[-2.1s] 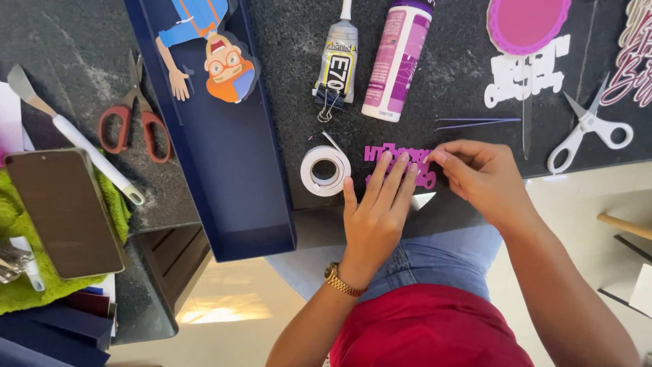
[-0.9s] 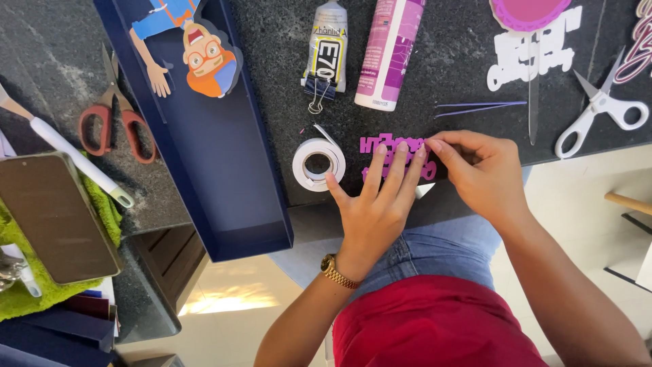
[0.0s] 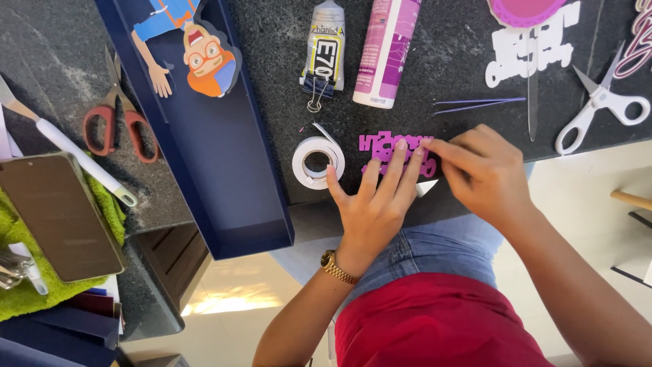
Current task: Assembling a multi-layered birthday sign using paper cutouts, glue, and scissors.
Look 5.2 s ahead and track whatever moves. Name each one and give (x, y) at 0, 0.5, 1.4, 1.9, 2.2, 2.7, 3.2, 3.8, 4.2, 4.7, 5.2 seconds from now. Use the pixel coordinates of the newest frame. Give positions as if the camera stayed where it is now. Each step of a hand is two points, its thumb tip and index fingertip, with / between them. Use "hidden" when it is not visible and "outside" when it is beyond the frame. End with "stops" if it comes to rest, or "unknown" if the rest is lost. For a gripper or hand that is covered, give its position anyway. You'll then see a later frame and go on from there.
white foam tape roll: (318, 162) (318, 162) (318, 162) (357, 206) (409, 251) (462, 342) outside outside outside outside (449, 364)
white scissors: (600, 97) (600, 97) (600, 97) (600, 97) (600, 97) (586, 115) (625, 247) outside (539, 348) (513, 306) (536, 321)
left hand: (417, 173)/(418, 149) (408, 178)/(418, 154) (369, 169)/(320, 140) (374, 216)/(349, 177) (400, 268)/(406, 217) (475, 336)/(479, 310) outside outside outside outside/(515, 362) (500, 365)/(497, 335)
right hand: (445, 146)/(426, 143) (449, 145)/(434, 146) (446, 153)/(452, 157) (524, 137)/(521, 140) (577, 139)/(621, 118) (606, 147)/(617, 132) (564, 308)/(584, 254) outside/(518, 347) outside/(515, 327) (499, 333)/(543, 280) (506, 348)/(579, 287)

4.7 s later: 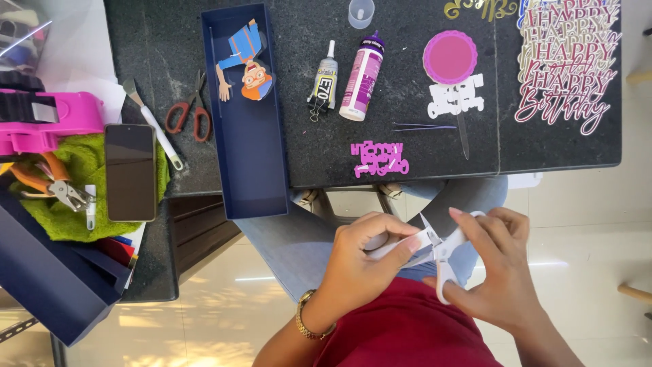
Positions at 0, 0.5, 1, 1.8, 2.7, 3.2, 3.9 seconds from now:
white foam tape roll: (392, 248) (372, 229) (394, 251) hidden hidden hidden (386, 245)
white scissors: (441, 250) (456, 256) (433, 254) (440, 245) (444, 260) (438, 248) (415, 240)
left hand: (416, 240)/(417, 237) (402, 226)/(406, 220) (433, 250)/(424, 256) (431, 251)/(431, 255) (448, 262)/(429, 275) (445, 255)/(439, 264) (420, 238)/(407, 246)
right hand: (433, 275)/(451, 213) (436, 284)/(471, 212) (461, 255)/(471, 247) (439, 244)/(436, 250) (451, 256)/(451, 259) (452, 246)/(449, 259) (601, 208)/(624, 210)

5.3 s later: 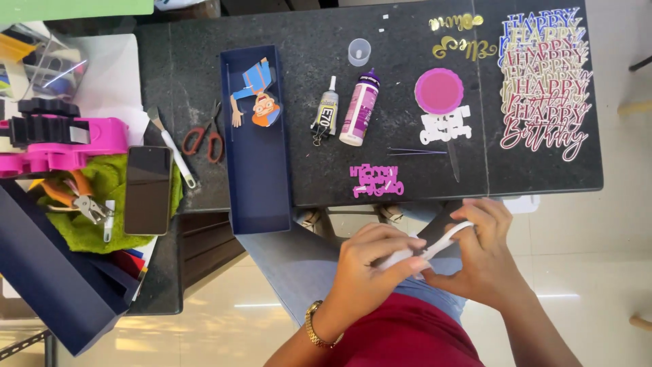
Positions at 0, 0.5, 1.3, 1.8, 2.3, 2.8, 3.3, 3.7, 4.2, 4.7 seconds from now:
white foam tape roll: (395, 260) (384, 253) (375, 246) (377, 246) (377, 242) (381, 244) (379, 241) (378, 235) (375, 238) (347, 240)
white scissors: (428, 253) (454, 224) (428, 264) (429, 261) (430, 265) (429, 264) (420, 267) (423, 255) (429, 250) (453, 234)
left hand: (425, 259)/(422, 249) (400, 247)/(396, 224) (394, 235)/(397, 243) (397, 236)/(399, 246) (395, 233)/(398, 242) (400, 234)/(402, 242) (401, 237)/(410, 241) (397, 231)/(398, 239) (395, 236)/(398, 243) (364, 237)/(363, 246)
right hand: (419, 264)/(451, 238) (411, 241)/(437, 226) (413, 297)/(421, 281) (415, 296)/(441, 288) (415, 300)/(439, 287) (415, 298)/(447, 290) (404, 300)/(445, 288) (404, 283)/(447, 249) (423, 268)/(462, 233) (438, 255)/(482, 222)

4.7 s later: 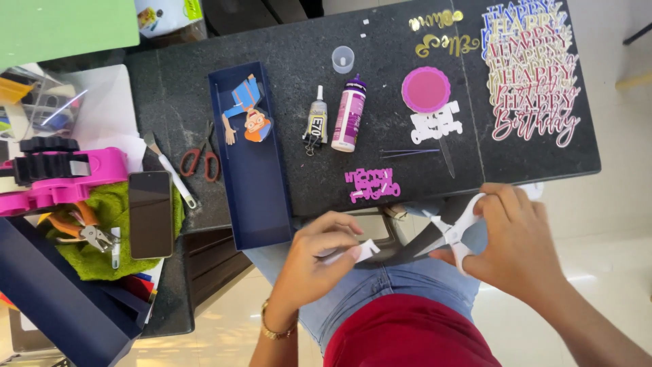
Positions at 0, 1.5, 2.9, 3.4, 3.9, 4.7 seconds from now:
white foam tape roll: (341, 254) (185, 161) (175, 148) stops
white scissors: (451, 234) (478, 205) (397, 229) (400, 226) (230, 221) (202, 180)
small white tape piece: hidden hidden (403, 235) (404, 235) (546, 213) (437, 208)
left hand: (359, 248)/(359, 257) (177, 159)/(144, 154) (411, 242)/(397, 257) (402, 228)/(392, 229) (210, 217)/(240, 216) (209, 165)/(173, 153)
right hand: (438, 257)/(479, 220) (472, 232)/(465, 212) (413, 233)/(408, 232) (409, 240)/(408, 238) (545, 220)/(541, 212) (438, 214)/(440, 208)

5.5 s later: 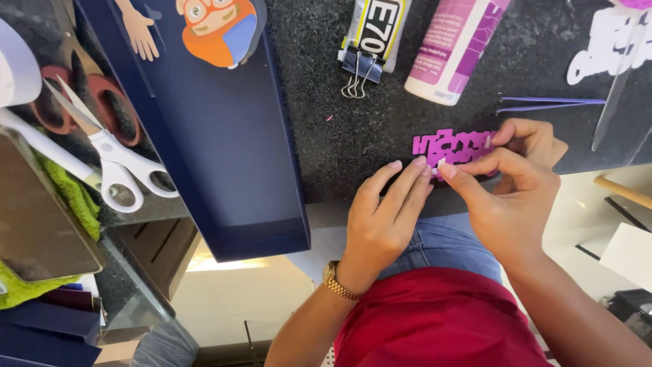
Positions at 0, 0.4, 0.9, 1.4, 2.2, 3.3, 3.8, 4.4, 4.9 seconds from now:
small white tape piece: (441, 162) (443, 150) (461, 193) (469, 223) (464, 195) (471, 220) (455, 158) (445, 142) (447, 139)
left hand: (428, 183)/(428, 170) (424, 181)/(432, 168) (454, 199)/(453, 181) (455, 219)/(461, 218) (444, 223)/(457, 194) (454, 219)/(466, 211) (441, 159)/(441, 140) (440, 157)/(439, 140) (436, 157)/(442, 135)
right hand: (441, 161)/(456, 165) (444, 148)/(460, 148) (465, 193)/(477, 184) (476, 241)/(506, 227) (479, 217)/(495, 208) (476, 216)/(477, 216) (454, 158)/(462, 159) (448, 142)/(452, 144) (446, 140)/(449, 144)

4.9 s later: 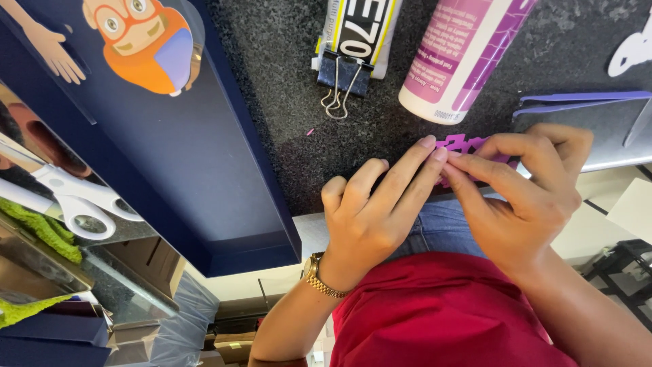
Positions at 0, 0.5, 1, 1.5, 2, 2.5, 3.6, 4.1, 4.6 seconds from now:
right hand: (445, 148)/(449, 154) (448, 151)/(460, 159) (448, 171)/(445, 164) (455, 166)/(450, 158) (453, 169)/(447, 165) (456, 171)/(447, 159) (452, 159)/(449, 155) (455, 155)/(462, 158) (465, 168)/(464, 160)

